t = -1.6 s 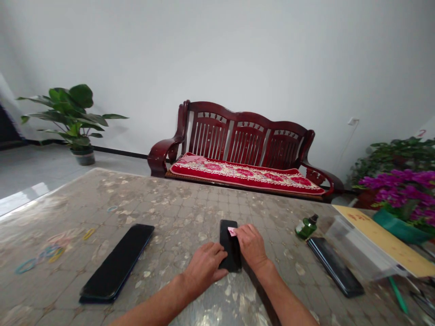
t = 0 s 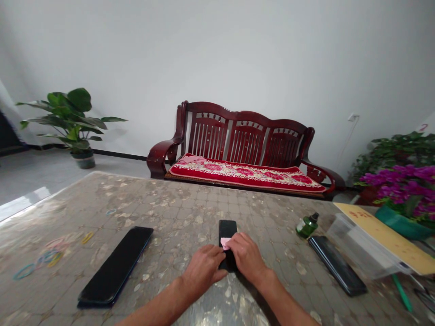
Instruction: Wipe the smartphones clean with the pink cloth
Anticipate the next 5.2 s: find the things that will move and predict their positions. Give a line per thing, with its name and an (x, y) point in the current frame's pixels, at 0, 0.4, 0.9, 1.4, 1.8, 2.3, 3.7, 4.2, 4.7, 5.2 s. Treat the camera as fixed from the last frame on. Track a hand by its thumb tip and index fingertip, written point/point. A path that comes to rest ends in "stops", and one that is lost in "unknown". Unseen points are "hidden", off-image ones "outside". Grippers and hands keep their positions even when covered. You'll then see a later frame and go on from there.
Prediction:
pink cloth: (226, 243) (228, 239) (235, 240) (242, 233) (245, 234) (226, 250) (238, 247) (238, 239) (237, 235) (231, 230)
left hand: (224, 273)/(226, 260) (224, 271)/(223, 264) (214, 236)/(225, 232) (218, 240)/(234, 228) (214, 251)/(215, 232) (211, 258)/(218, 238) (212, 258)/(218, 235) (211, 255)/(214, 235) stops
right hand: (230, 242)/(227, 246) (233, 240)/(229, 245) (242, 244)/(235, 244) (248, 237)/(243, 235) (250, 239)/(244, 236) (232, 252)/(229, 256) (242, 251)/(237, 255) (242, 242)/(237, 245) (241, 238)/(236, 240) (235, 233)/(230, 236)

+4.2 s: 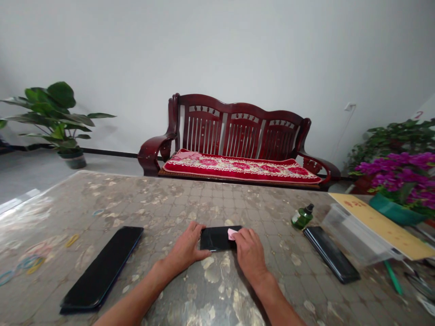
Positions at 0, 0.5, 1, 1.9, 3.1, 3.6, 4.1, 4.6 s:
pink cloth: (232, 234) (231, 230) (225, 226) (230, 226) (229, 244) (230, 240) (235, 228) (234, 228)
right hand: (237, 237)/(231, 240) (236, 233)/(230, 236) (229, 229)/(224, 231) (235, 230)/(230, 233) (237, 247)/(231, 250) (238, 243)/(231, 246) (239, 231)/(234, 234) (238, 231)/(233, 234)

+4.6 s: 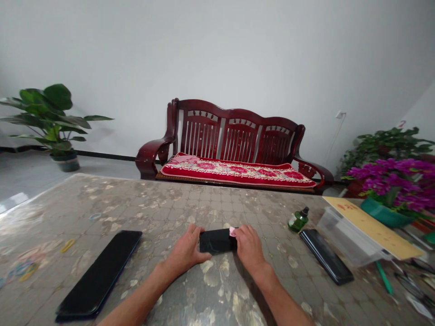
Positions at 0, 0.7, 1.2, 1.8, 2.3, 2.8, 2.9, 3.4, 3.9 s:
pink cloth: (232, 232) (220, 245) (221, 242) (230, 233) (230, 231) (226, 234) (226, 234) (231, 233) (232, 231)
right hand: (237, 235)/(232, 238) (226, 247)/(221, 250) (227, 244)/(222, 247) (235, 236)/(229, 239) (234, 234)/(229, 238) (230, 237)/(225, 240) (230, 238)/(225, 241) (236, 235)/(231, 239) (237, 233)/(232, 237)

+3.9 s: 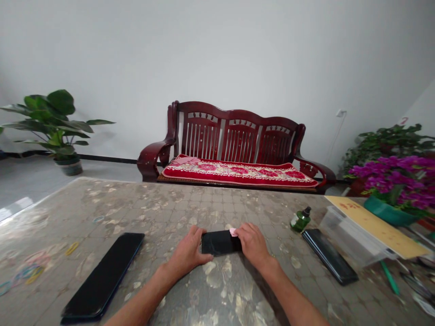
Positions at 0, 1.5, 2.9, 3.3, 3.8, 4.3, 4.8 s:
pink cloth: (234, 232) (234, 231) (227, 244) (227, 240) (227, 228) (225, 226) (222, 240)
left hand: (207, 256)/(207, 237) (203, 258)/(209, 236) (218, 269)/(227, 266) (217, 268)/(226, 267) (217, 266)/(224, 266) (218, 266)/(224, 265) (220, 264)/(225, 267)
right hand: (239, 234)/(234, 238) (239, 232)/(236, 234) (232, 244)/(227, 248) (231, 241)/(227, 246) (231, 229)/(227, 232) (230, 228)/(226, 231) (227, 240)/(222, 244)

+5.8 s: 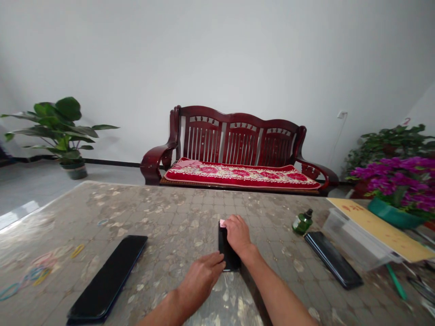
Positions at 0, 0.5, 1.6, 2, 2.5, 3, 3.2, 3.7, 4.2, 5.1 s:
pink cloth: (223, 223) (229, 220) (229, 239) (231, 237) (232, 243) (232, 251) (226, 262) (236, 238) (241, 235) (234, 234)
smartphone with silver back: (229, 245) (229, 245) (229, 245) (229, 245) (229, 245) (229, 245) (229, 245) (229, 245) (228, 244) (220, 249)
left hand: (222, 267)/(227, 269) (224, 266)/(227, 269) (223, 267)/(227, 269) (223, 266)/(227, 269) (220, 270)/(226, 269) (221, 269)/(224, 270) (221, 270)/(225, 271) (220, 267)/(227, 264) (232, 277)/(232, 247) (217, 267)/(217, 244)
right hand: (226, 224)/(222, 228) (233, 222)/(229, 225) (235, 237)/(229, 242) (237, 237)/(231, 242) (238, 244)/(232, 249) (236, 253)/(231, 258) (235, 264)/(230, 269) (236, 236)/(234, 237) (243, 237)/(241, 232) (235, 237)/(232, 232)

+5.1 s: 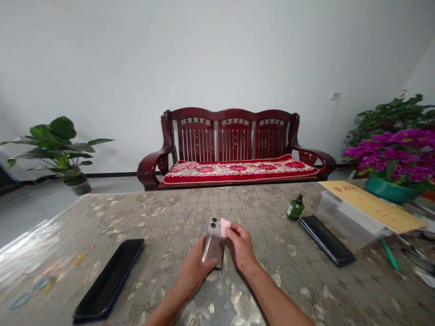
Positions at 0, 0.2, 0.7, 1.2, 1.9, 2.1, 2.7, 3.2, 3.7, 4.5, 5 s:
pink cloth: (226, 227) (222, 231) (223, 233) (224, 236) (220, 234) (219, 225) (213, 221) (210, 230) (212, 229) (221, 226) (222, 229)
left hand: (212, 260)/(211, 238) (215, 270)/(219, 244) (217, 273)/(215, 252) (215, 275)/(222, 251) (218, 275)/(225, 250) (219, 276)/(224, 253) stops
right hand: (226, 230)/(225, 225) (224, 234)/(222, 229) (224, 235)/(223, 232) (230, 239)/(224, 240) (224, 233)/(220, 239) (224, 227)/(220, 232) (218, 220)/(216, 225) (214, 231)/(213, 237) (217, 230)/(214, 235) (225, 228)/(223, 233) (226, 230)/(222, 235)

